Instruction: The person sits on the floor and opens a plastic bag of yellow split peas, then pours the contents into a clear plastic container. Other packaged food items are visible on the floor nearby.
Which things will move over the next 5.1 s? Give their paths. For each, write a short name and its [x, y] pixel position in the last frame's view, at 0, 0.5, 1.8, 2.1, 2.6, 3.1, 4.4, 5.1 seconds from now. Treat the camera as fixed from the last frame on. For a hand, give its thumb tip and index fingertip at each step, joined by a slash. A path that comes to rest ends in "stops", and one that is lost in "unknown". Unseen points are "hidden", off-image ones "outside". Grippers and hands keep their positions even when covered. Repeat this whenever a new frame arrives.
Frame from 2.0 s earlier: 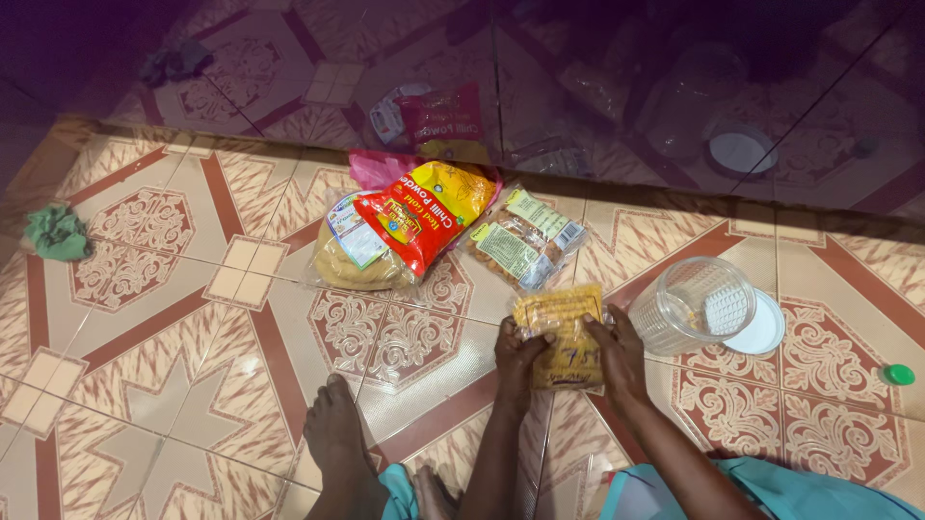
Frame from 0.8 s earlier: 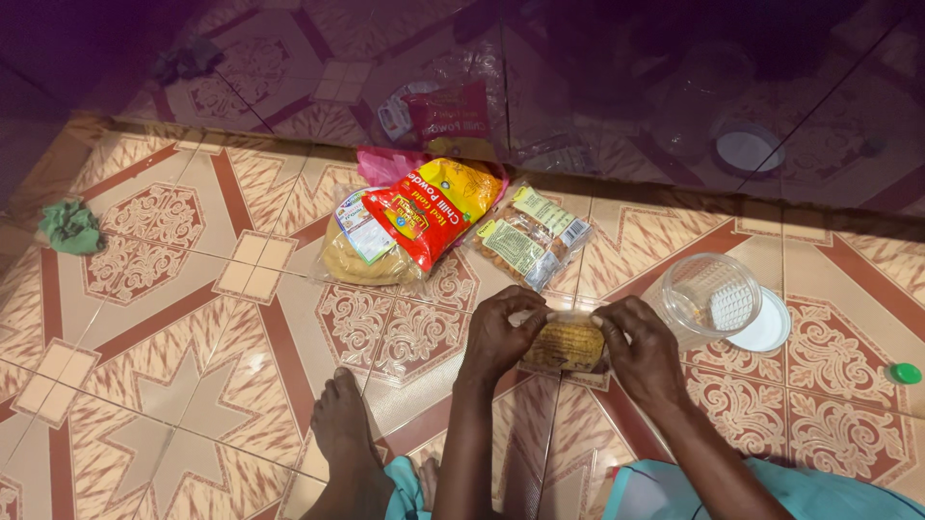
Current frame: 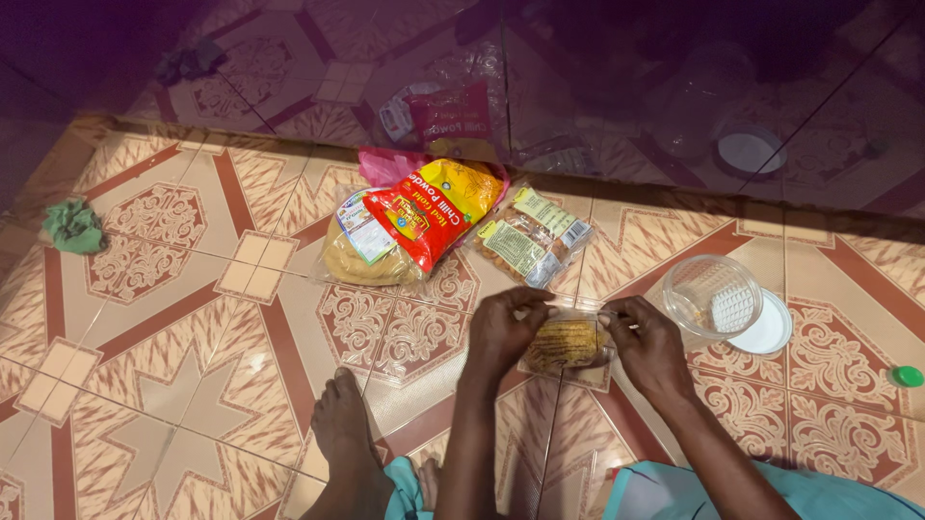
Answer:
clear bag of yellow split peas: [567, 341] [569, 345] [584, 344] [586, 343] [571, 340] [568, 344] [571, 326] [576, 331]
left hand: [551, 309]/[550, 301] [542, 313]/[539, 308] [576, 322]/[570, 309] [576, 316]/[577, 312] [545, 312]/[545, 307] [566, 325]/[559, 302] [542, 300]/[546, 290] [544, 283]/[552, 278]
right hand: [605, 317]/[608, 315] [604, 325]/[602, 318] [601, 319]/[601, 318] [605, 325]/[605, 312] [600, 315]/[602, 313] [594, 331]/[588, 323] [617, 311]/[615, 296] [618, 308]/[599, 301]

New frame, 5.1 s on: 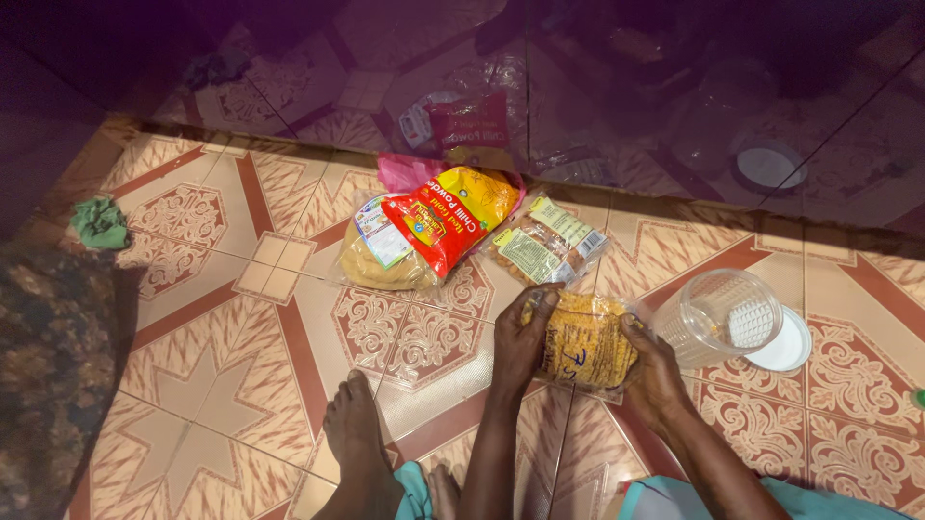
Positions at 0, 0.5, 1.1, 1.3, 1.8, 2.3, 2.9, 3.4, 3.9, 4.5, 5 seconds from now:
clear bag of yellow split peas: [585, 341] [569, 343] [581, 352] [589, 358] [579, 358] [595, 355] [588, 355] [573, 372] [556, 375] [586, 363] hidden
left hand: [554, 292]/[562, 287] [510, 295]/[525, 304] [543, 313]/[539, 289] [606, 339]/[606, 315] [560, 316]/[562, 319] [583, 346]/[583, 324] [576, 325]/[582, 328] [564, 334]/[566, 332] [564, 343]/[558, 331] [591, 322]/[591, 324] [383, 415]/[357, 373]
right hand: [629, 319]/[609, 311] [617, 323]/[607, 322] [612, 333]/[604, 324] [612, 332]/[605, 317] [619, 346]/[618, 337] [620, 332]/[614, 323] [602, 338]/[598, 334] [585, 354]/[583, 350] [586, 346]/[573, 350] [616, 344]/[602, 333] unknown

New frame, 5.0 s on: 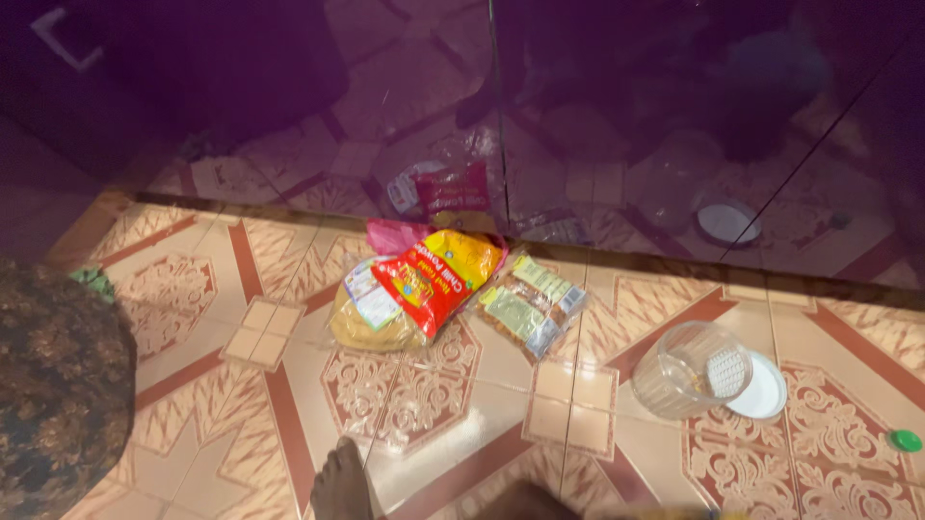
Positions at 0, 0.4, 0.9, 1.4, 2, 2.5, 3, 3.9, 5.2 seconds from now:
clear bag of yellow split peas: hidden hidden hidden hidden hidden hidden [591, 437] [598, 435] [601, 408]
left hand: [371, 488]/[344, 442] [355, 466]/[346, 445] [356, 456]/[349, 445] [353, 455]/[344, 443] [369, 477]/[342, 435] [351, 455]/[341, 436] [594, 401]/[591, 397] [599, 392]/[599, 384] [616, 411]/[600, 396]

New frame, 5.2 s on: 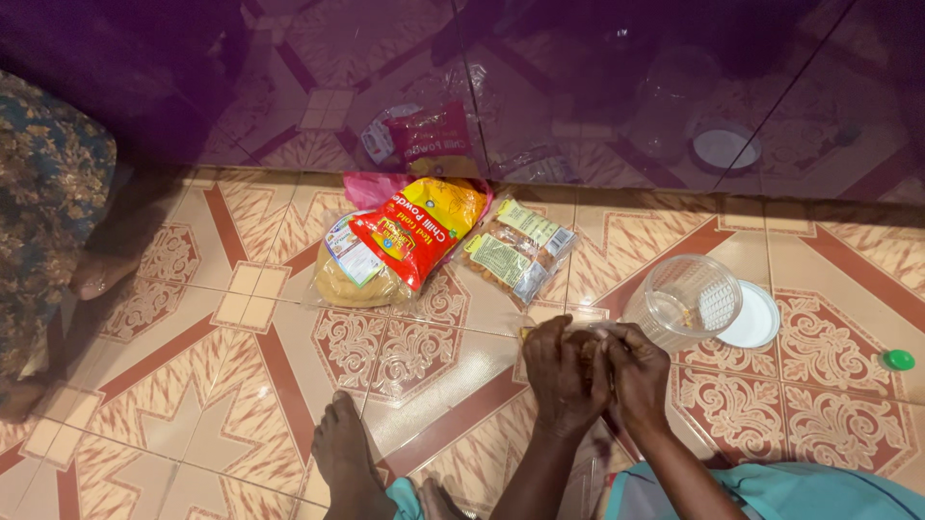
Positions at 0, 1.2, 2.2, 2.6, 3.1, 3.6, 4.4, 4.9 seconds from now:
clear bag of yellow split peas: [587, 344] [587, 332] [579, 333] [571, 334] [580, 333] [578, 321] [577, 329] [562, 329]
left hand: [600, 345]/[584, 332] [574, 329]/[578, 324] [572, 339]/[579, 324] [574, 352]/[583, 324] [581, 359]/[585, 333] [588, 341]/[578, 326] [573, 358]/[578, 330] [545, 320]/[541, 330]
right hand: [604, 339]/[595, 329] [599, 346]/[602, 294] [590, 313]/[585, 315] [588, 309]/[583, 312] [592, 308]/[587, 307] [588, 324]/[585, 320] [596, 318]/[593, 313] [579, 375]/[575, 308]

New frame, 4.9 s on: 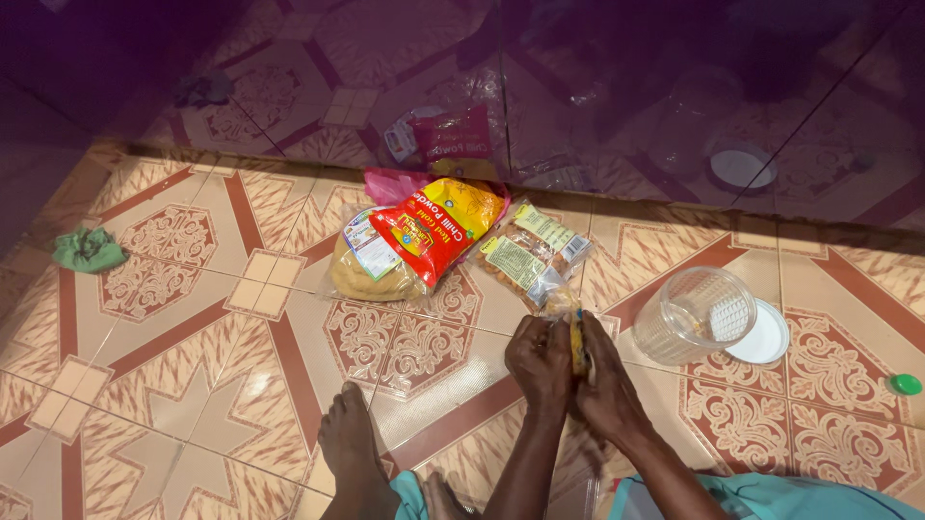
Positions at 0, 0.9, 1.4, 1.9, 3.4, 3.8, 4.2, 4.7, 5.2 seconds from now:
clear bag of yellow split peas: [574, 332] [590, 348] [616, 343] [631, 339] [657, 329] [660, 328] [658, 331] [650, 340] [653, 342]
left hand: [558, 321]/[554, 331] [566, 297]/[528, 269] [604, 303]/[600, 294] [625, 297]/[611, 293] [661, 284]/[646, 286] [659, 288]/[643, 286] [660, 287]/[640, 287] [691, 312]/[640, 278] [669, 299]/[654, 291]
right hand: [588, 379]/[587, 312] [592, 366]/[590, 333] [628, 348]/[625, 323] [652, 332]/[639, 319] [668, 323]/[638, 308] [669, 323]/[639, 308] [665, 323]/[635, 312] [670, 329]/[647, 317] [672, 331]/[648, 322]

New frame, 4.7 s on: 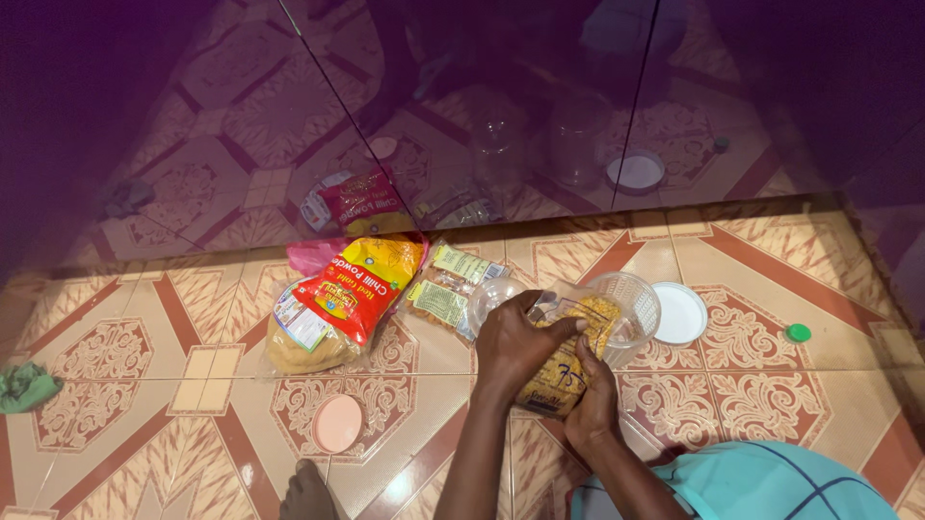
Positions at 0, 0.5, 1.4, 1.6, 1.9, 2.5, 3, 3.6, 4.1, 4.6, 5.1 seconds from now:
clear bag of yellow split peas: [568, 358] [574, 358] [582, 359] [577, 360] [570, 363] [567, 361] [553, 383] [544, 391] [534, 406] [539, 405] [541, 411]
clear ribbed plastic container: [619, 315] [619, 315] [619, 315] [619, 315] [619, 315] [622, 321] [585, 346] stops
left hand: [583, 328]/[541, 303] [571, 317]/[559, 311] [574, 307]/[575, 303] [578, 310]/[569, 306] [571, 316]/[564, 306] [565, 317]/[561, 305] [545, 338]/[541, 328] [532, 334]/[533, 328] [544, 339]/[531, 337] [553, 346]/[539, 328] [567, 353]/[546, 340]
right hand: [590, 341]/[570, 334] [592, 343]/[573, 338] [603, 344]/[578, 334] [601, 342]/[581, 337] [605, 350]/[583, 342] [622, 364]/[634, 341] [609, 363]/[590, 350] [580, 381]/[563, 368] [576, 387]/[560, 377] [585, 379]/[562, 380] [579, 383]/[562, 379]

